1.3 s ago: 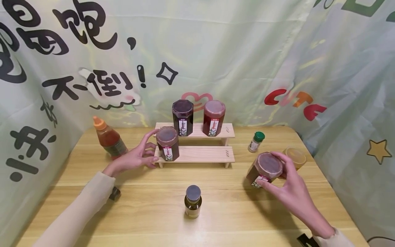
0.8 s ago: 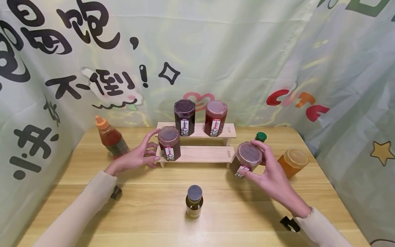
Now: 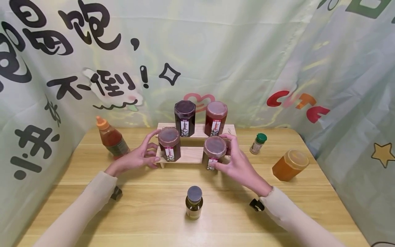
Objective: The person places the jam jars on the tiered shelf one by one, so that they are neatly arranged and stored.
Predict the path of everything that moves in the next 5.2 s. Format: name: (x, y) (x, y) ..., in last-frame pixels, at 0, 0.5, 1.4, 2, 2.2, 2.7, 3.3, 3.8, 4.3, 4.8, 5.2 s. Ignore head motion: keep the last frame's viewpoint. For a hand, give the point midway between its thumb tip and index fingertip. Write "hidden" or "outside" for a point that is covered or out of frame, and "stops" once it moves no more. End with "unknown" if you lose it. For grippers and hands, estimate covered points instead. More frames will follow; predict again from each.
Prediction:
dark red jam jar with label: (214, 152) (204, 149) (200, 145) stops
right hand: (218, 151) (208, 147) (205, 143) (205, 142) (205, 142) (208, 142) (217, 141) (237, 141) (273, 138) (301, 146) (305, 154)

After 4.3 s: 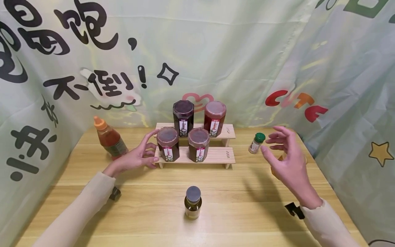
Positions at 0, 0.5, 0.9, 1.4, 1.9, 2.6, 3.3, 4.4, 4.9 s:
orange jam jar: (289, 164) (289, 164) (289, 164) (289, 164) (289, 164) (284, 165) (276, 164) (243, 151) (232, 150)
right hand: (271, 138) (300, 145) (304, 154) (298, 161) (297, 160) (292, 161) (284, 160) (249, 148) (237, 146)

